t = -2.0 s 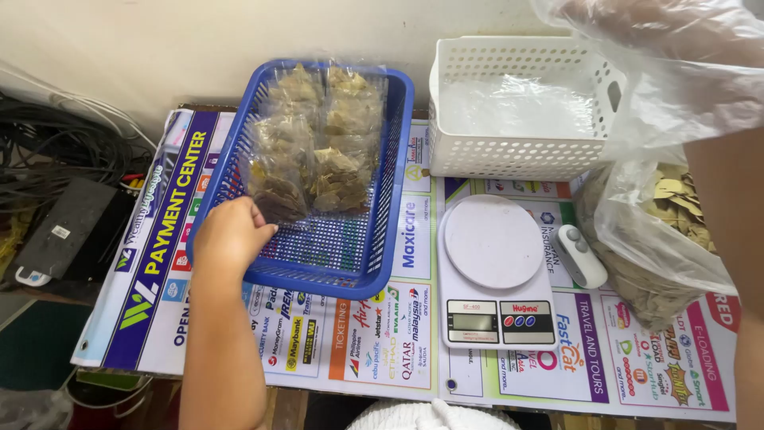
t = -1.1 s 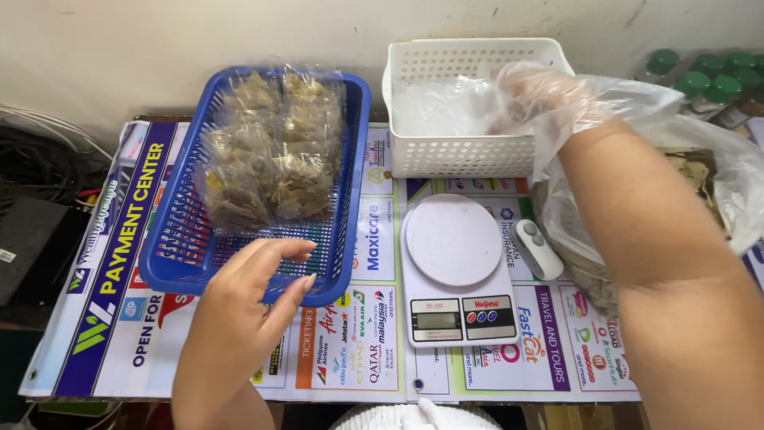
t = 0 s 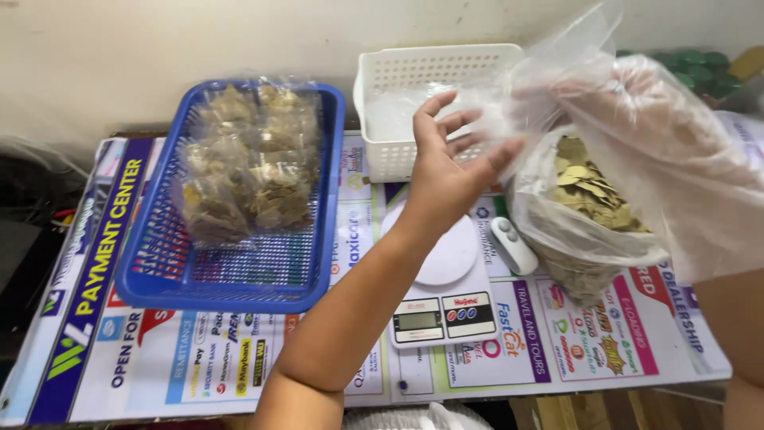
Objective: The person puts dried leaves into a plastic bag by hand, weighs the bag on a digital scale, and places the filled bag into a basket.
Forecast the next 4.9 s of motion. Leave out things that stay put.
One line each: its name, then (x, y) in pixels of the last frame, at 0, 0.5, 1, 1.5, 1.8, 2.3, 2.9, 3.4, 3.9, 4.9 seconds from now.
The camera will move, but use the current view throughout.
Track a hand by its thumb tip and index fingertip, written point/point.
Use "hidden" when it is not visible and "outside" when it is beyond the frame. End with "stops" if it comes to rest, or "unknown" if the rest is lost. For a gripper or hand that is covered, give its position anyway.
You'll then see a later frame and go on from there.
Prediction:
small clear plastic bag: (519, 102) (510, 161) (422, 140) (342, 146) (404, 187) (532, 222) (472, 213) (474, 210) (526, 192) (553, 173)
small clear plastic bag: (555, 66) (548, 150) (481, 160) (450, 84) (432, 107) hidden hidden hidden hidden hidden
bunch of dried bay leaves: hidden hidden hidden hidden hidden hidden hidden (601, 154) (634, 143) (664, 166)
left hand: (507, 151)/(457, 102) (485, 169)/(470, 136) (386, 127)/(399, 110) (332, 144)/(338, 139) (394, 164)/(399, 164) (523, 231)/(512, 211) (446, 203)/(440, 207) (449, 205)/(441, 206) (495, 184)/(482, 182) (518, 158)/(511, 163)
right hand: (542, 82)/(520, 97) (601, 157)/(542, 158) (500, 170)/(500, 180) (444, 51)/(490, 70) (520, 121)/(504, 75) (542, 222)/(535, 230) (673, 165)/(670, 150) (591, 160)/(607, 152) (649, 143)/(640, 141) (685, 145)/(678, 143)

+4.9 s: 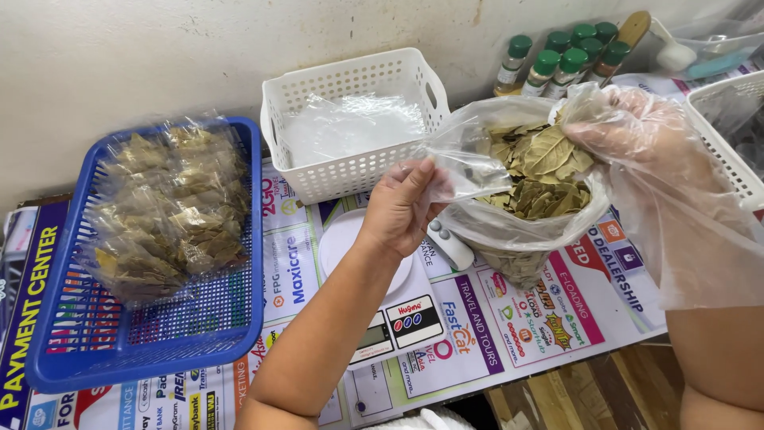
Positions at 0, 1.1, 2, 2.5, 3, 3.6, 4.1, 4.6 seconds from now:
small clear plastic bag: (466, 171) (488, 168) (501, 176) (498, 175) (489, 178) (487, 198) (471, 199) (489, 184)
bunch of dried bay leaves: (554, 150) (538, 142) (512, 169) (502, 167) (481, 166) (482, 194) (466, 199) (483, 186)
left hand: (429, 162)/(426, 167) (460, 176)/(441, 170) (485, 183)/(479, 144) (506, 191)/(499, 145) (499, 192)/(492, 157) (472, 193)/(481, 165) (442, 200)/(451, 158) (479, 198)/(468, 151)
right hand: (566, 129)/(563, 126) (543, 125)/(548, 107) (523, 151)/(534, 126) (518, 132)/(522, 130) (508, 146)/(505, 137) (502, 170)/(508, 144) (514, 189)/(499, 168) (540, 142)/(526, 135)

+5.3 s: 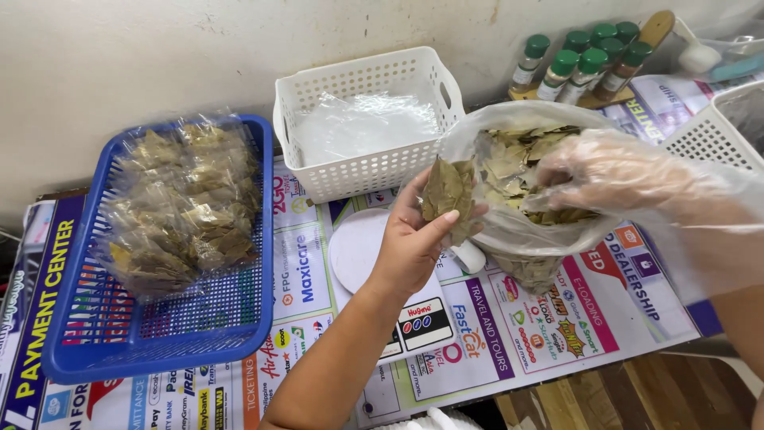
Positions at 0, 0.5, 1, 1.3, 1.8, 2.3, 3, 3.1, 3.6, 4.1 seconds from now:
small clear plastic bag: (456, 195) (461, 190) (460, 189) (463, 189) (469, 195) (464, 192) (485, 197) (487, 197) (488, 205) (449, 219)
large dried bay leaves: hidden (549, 143) (562, 142) (575, 99) (561, 89) (542, 127) (505, 194) (505, 195) (500, 206) (464, 226)
left hand: (455, 216)/(440, 169) (460, 220)/(440, 164) (460, 212)/(439, 170) (463, 214)/(442, 172) (469, 221)/(456, 171) (463, 218)/(441, 171) (476, 225)/(461, 182) (471, 225)/(457, 187) (475, 227)/(462, 184) (440, 233)/(431, 199)
right hand: (545, 206)/(537, 186) (568, 126)/(569, 124) (575, 124)/(578, 126) (608, 88)/(619, 82) (593, 69)/(603, 77) (571, 121)/(579, 106) (539, 183)/(535, 187) (547, 172)/(536, 164) (525, 194)/(527, 188) (540, 205)/(550, 200)

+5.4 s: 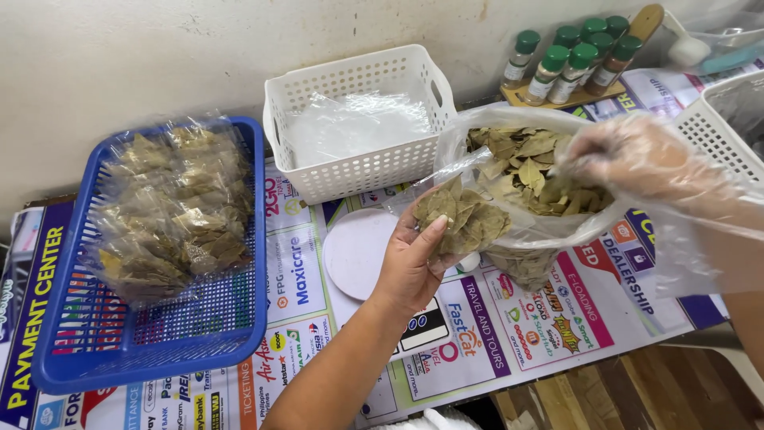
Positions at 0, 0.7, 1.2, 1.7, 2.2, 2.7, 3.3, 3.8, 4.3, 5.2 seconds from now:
small clear plastic bag: (462, 213) (476, 202) (477, 207) (477, 208) (468, 212) (477, 222) (472, 227) (464, 227) (421, 207) (427, 200)
few dried bay leaves: (559, 183) (519, 154) (498, 172) (493, 188) hidden hidden hidden hidden hidden hidden
left hand: (443, 221)/(438, 191) (456, 218)/(447, 185) (460, 225)/(457, 199) (456, 226)/(452, 198) (466, 238)/(464, 206) (481, 247)/(478, 214) (482, 253)/(480, 211) (469, 246)/(463, 200) (436, 217)/(441, 189) (421, 208)/(406, 174)
right hand: (565, 168)/(559, 169) (529, 156)/(550, 148) (493, 155)/(507, 149) (506, 168)/(510, 165) (544, 177)/(505, 158) (554, 188)/(500, 192) (527, 205)/(483, 193) (531, 217)/(507, 202) (552, 137)/(536, 139) (548, 133)/(545, 119)

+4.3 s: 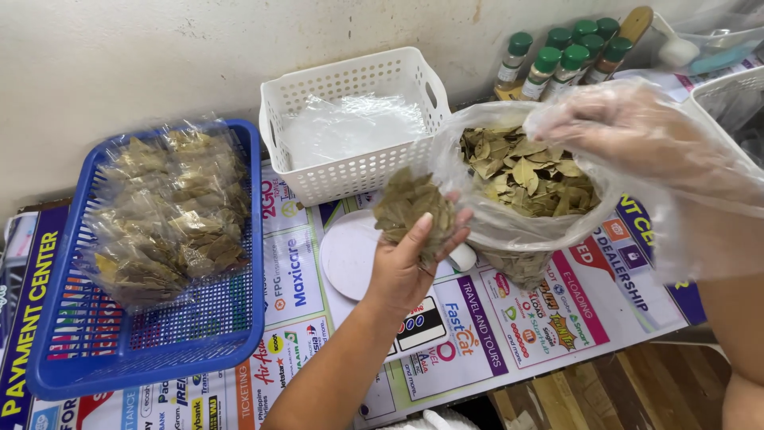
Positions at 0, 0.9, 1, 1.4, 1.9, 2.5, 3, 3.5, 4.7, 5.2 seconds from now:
small clear plastic bag: (417, 209) (422, 202) (426, 202) (429, 206) (431, 206) (427, 207) (426, 209) (424, 208) (359, 259) (356, 258)
small pinch of dried bay leaves: hidden (529, 134) (533, 136) (521, 146) (462, 183) (448, 197) hidden hidden hidden hidden
left hand: (432, 219)/(436, 191) (417, 210)/(402, 176) (423, 214)/(408, 178) (426, 216)/(421, 189) (429, 214)/(424, 194) (429, 225)/(430, 194) (435, 231)/(437, 199) (435, 230)/(434, 195) (316, 289)/(301, 255) (344, 296)/(314, 262)
right hand: (545, 139)/(529, 140) (541, 134)/(538, 120) (546, 132)/(546, 118) (534, 149)/(537, 141) (455, 181)/(463, 185) (513, 186)/(487, 172) (486, 186)/(465, 190) (480, 206)/(475, 192) (361, 221)/(358, 205) (356, 201)/(350, 180)

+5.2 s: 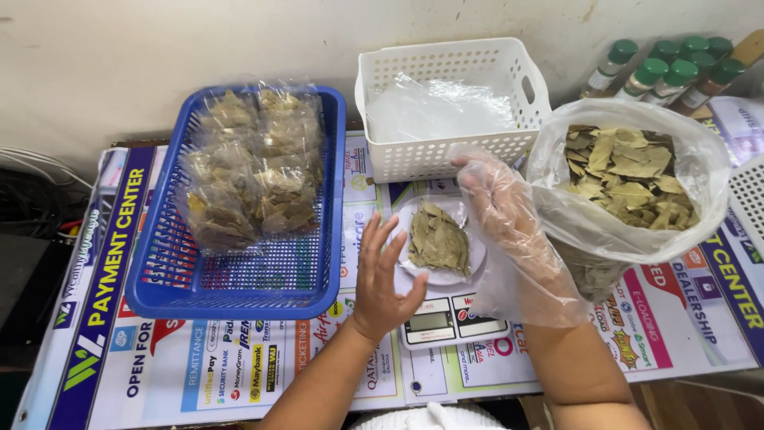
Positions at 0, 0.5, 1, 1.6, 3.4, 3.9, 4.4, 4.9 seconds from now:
small clear plastic bag: (438, 238) (438, 238) (434, 249) (426, 265) (287, 208) stops
left hand: (422, 271)/(405, 231) (459, 301)/(421, 239) (452, 291)/(395, 220) (437, 283)/(433, 251) (267, 268)/(278, 253) (298, 293)/(313, 263) (312, 291)/(321, 261) (302, 292)/(313, 262)
right hand: (457, 179)/(448, 159) (453, 178)/(451, 176) (425, 220)/(432, 217) (467, 250)/(458, 194) unknown

